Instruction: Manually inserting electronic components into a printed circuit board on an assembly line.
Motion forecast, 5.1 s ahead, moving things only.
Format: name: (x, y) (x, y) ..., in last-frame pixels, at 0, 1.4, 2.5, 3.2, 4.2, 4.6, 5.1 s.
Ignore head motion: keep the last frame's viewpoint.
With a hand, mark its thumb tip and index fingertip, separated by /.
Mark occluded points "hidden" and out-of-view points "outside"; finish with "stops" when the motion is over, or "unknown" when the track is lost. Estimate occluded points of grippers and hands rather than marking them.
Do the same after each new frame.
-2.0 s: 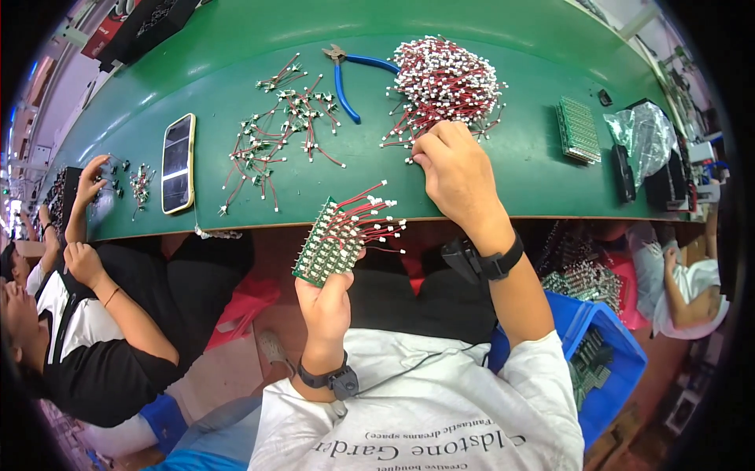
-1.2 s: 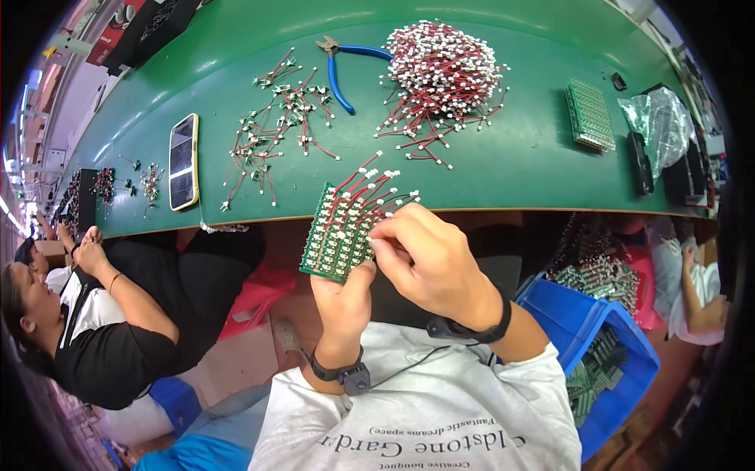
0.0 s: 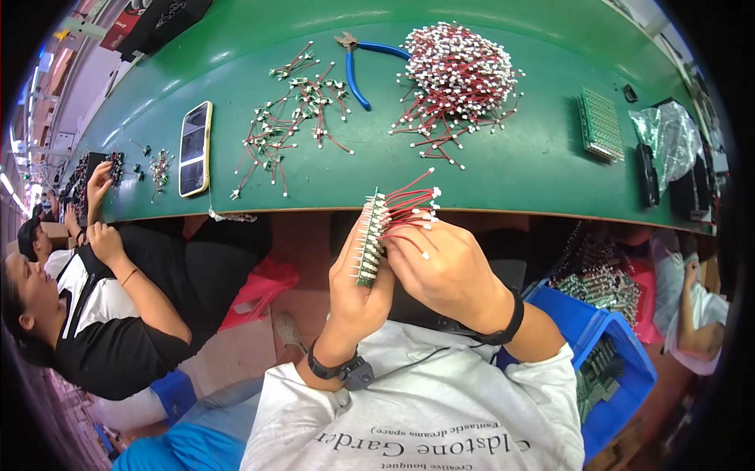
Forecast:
green circuit board with white sockets: (372, 239) (315, 225) (340, 234) (304, 231) (328, 217) stops
red wire with white connectors: hidden (357, 240) (371, 232) hidden hidden hidden hidden
red wire with white connectors: hidden hidden hidden (424, 144) (425, 236) (373, 236) (376, 225)
left hand: (382, 266)/(375, 215) (349, 249)/(326, 206) (363, 256)/(357, 224) (331, 255)/(307, 211) (360, 245)/(335, 196) (366, 250)/(343, 203) (362, 252)/(336, 206)
right hand: (398, 251)/(394, 238) (366, 245)/(364, 235) (381, 238)/(377, 228) (433, 151)/(436, 145) (423, 236)/(422, 235) (380, 241)/(379, 231) (384, 232)/(384, 222)

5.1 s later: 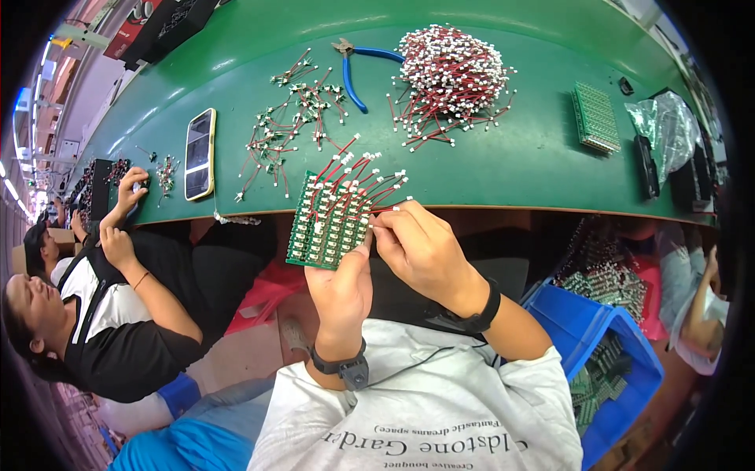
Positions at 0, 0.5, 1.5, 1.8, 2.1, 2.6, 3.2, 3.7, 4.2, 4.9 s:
green circuit board with white sockets: (329, 221) (335, 225) (340, 225) (343, 225) (336, 234) (297, 238) (301, 223) (315, 215) (336, 207) (348, 217)
red wire with white connectors: (374, 223) (376, 226) (382, 226) (374, 227) (362, 242) hidden hidden hidden hidden hidden
red wire with white connectors: hidden hidden hidden hidden hidden hidden (419, 149) (404, 110) (374, 234) (379, 213)
left hand: (361, 250)/(335, 205) (365, 250)/(342, 212) (368, 252)/(345, 214) (365, 246)/(357, 220) (362, 257)/(345, 218) (333, 256)/(293, 214) (332, 250)/(301, 203) (346, 243)/(314, 191) (368, 235)/(342, 191) (370, 235)/(361, 205)
right hand: (383, 229)/(382, 219) (378, 230)/(379, 221) (378, 230)/(380, 222) (375, 232)/(378, 231) (377, 234)/(373, 222) (396, 191)/(399, 178) (427, 156)/(428, 150) (405, 111)/(398, 106) (380, 237)/(379, 228) (369, 231)/(373, 227)

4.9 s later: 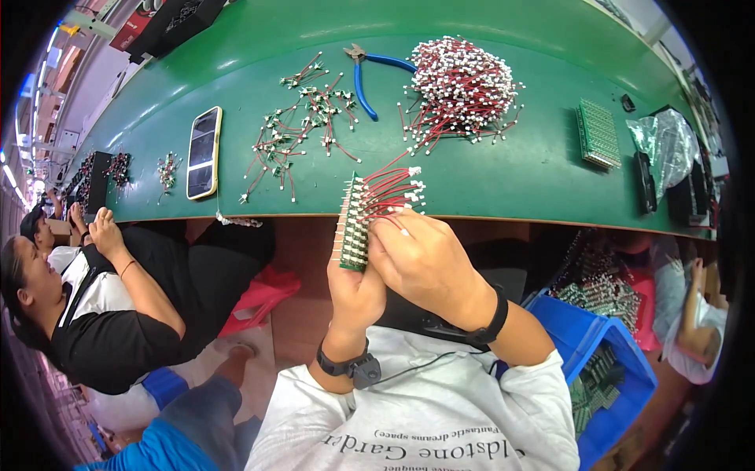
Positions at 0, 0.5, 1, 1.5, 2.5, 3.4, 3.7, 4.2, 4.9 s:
green circuit board with white sockets: (355, 224) (341, 230) (312, 228) (316, 226) (349, 227) (316, 230) (314, 228) (329, 221) (342, 224)
red wire with white connectors: (388, 220) (366, 233) hidden hidden hidden hidden hidden hidden hidden
red wire with white connectors: hidden hidden (425, 141) (439, 157) (376, 232) hidden hidden hidden hidden
red wire with white connectors: hidden hidden hidden hidden hidden (401, 147) (410, 136) (381, 239) (388, 233)
left hand: (376, 242)/(369, 212) (364, 254)/(357, 225) (339, 256)/(312, 208) (347, 254)/(320, 205) (375, 256)/(371, 220) (341, 264)/(317, 212) (341, 261)/(315, 208) (359, 256)/(336, 203) (369, 255)/(348, 208)
right hand: (377, 238)/(382, 235) (369, 242)/(369, 231) (433, 144)/(433, 139) (438, 144)/(433, 138) (386, 243)/(384, 234) (409, 148)/(405, 143) (414, 139)/(411, 135) (386, 243)/(389, 238) (389, 240)/(390, 232)

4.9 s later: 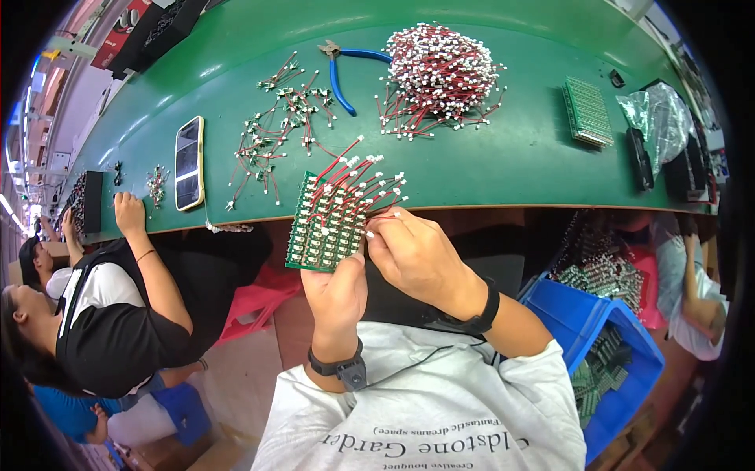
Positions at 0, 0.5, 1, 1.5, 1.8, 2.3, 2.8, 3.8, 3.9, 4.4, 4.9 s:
green circuit board with white sockets: (327, 224) (340, 229) (342, 242) (290, 232) (292, 230) (317, 233) (330, 234) (333, 242) (333, 240) (319, 241) (312, 239)
red wire with white connectors: (374, 230) (379, 234) (376, 247) (343, 233) (349, 231) hidden hidden hidden hidden hidden hidden
red wire with white connectors: hidden hidden hidden (395, 132) (388, 101) (351, 237) (348, 230) (349, 221) (350, 220) hidden hidden
red wire with white connectors: hidden hidden hidden hidden hidden hidden hidden hidden hidden (412, 133) (400, 121)
left hand: (356, 253)/(331, 207) (362, 255)/(353, 224) (362, 266)/(342, 226) (316, 257)/(287, 215) (323, 263)/(291, 207) (339, 264)/(288, 201) (349, 245)/(307, 201) (347, 267)/(315, 208) (347, 268)/(314, 209) (335, 276)/(317, 220) (341, 273)/(308, 206)
right hand: (376, 237)/(376, 229) (376, 242)/(372, 236) (383, 250)/(372, 237) (408, 140)/(404, 131) (397, 96)/(396, 91) (359, 241)/(352, 227) (354, 246)/(352, 235) (355, 246)/(350, 239) (352, 244)/(347, 238) (432, 143)/(416, 137) (412, 129)/(404, 121)

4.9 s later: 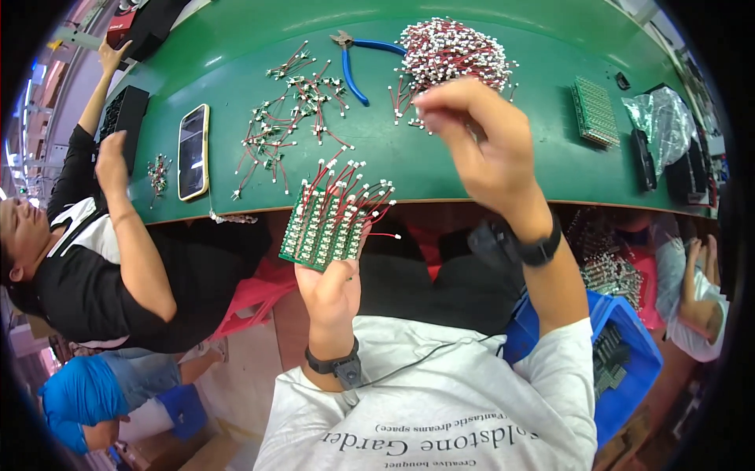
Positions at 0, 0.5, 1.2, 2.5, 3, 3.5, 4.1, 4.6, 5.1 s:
green circuit board with white sockets: (322, 230) (348, 225) (360, 229) (339, 225) (360, 230) (364, 233) (312, 237) (330, 241) (364, 233)
red wire with white connectors: (420, 111) (385, 224) (390, 224) hidden hidden hidden hidden hidden hidden
red wire with white connectors: hidden hidden hidden hidden hidden hidden hidden (434, 115) (381, 282)
left hand: (352, 265)/(318, 196) (379, 260)/(359, 196) (378, 268)/(370, 211) (356, 271)/(339, 192) (379, 274)/(354, 197) (383, 282)/(367, 205) (321, 278)/(293, 198) (323, 271)/(309, 186) (328, 250)/(345, 185)
right hand: (432, 120)/(424, 111) (384, 241)/(388, 232) (388, 243)/(389, 234) (389, 245)/(390, 235) (397, 242)/(396, 231) (399, 245)/(397, 230) (434, 150)/(427, 137) (444, 114)/(446, 110) (394, 283)/(386, 277)

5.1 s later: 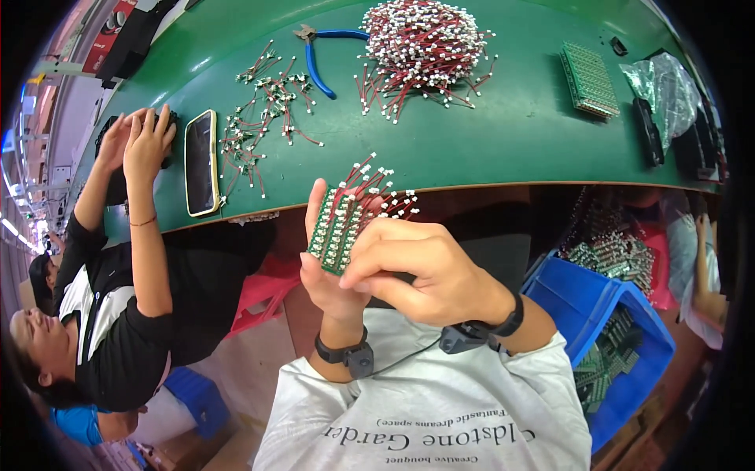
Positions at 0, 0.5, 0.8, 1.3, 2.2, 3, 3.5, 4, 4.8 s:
green circuit board with white sockets: (337, 232) (349, 243) (346, 246) (347, 260) (320, 254) (336, 247) (341, 244) (344, 254) (328, 262)
red wire with white connectors: (349, 284) (338, 245) (342, 241) (332, 235) hidden hidden hidden hidden hidden
red wire with white connectors: hidden hidden hidden hidden (390, 110) (340, 255) (354, 230) (353, 225) hidden
left hand: (296, 255)/(319, 183) (296, 283)/(334, 190) (305, 300)/(333, 193) (305, 288)/(342, 200) (258, 271)/(298, 205) (279, 286)/(317, 194) (312, 279)/(334, 198) (316, 277)/(343, 205) (279, 276)/(325, 206)
right hand: (365, 284)/(353, 279) (359, 253)/(341, 243) (361, 247)/(350, 234) (358, 253)/(331, 230) (410, 117)/(402, 117) (352, 261)/(347, 252) (361, 261)/(360, 256) (356, 252)/(364, 247) (405, 100)/(401, 96)

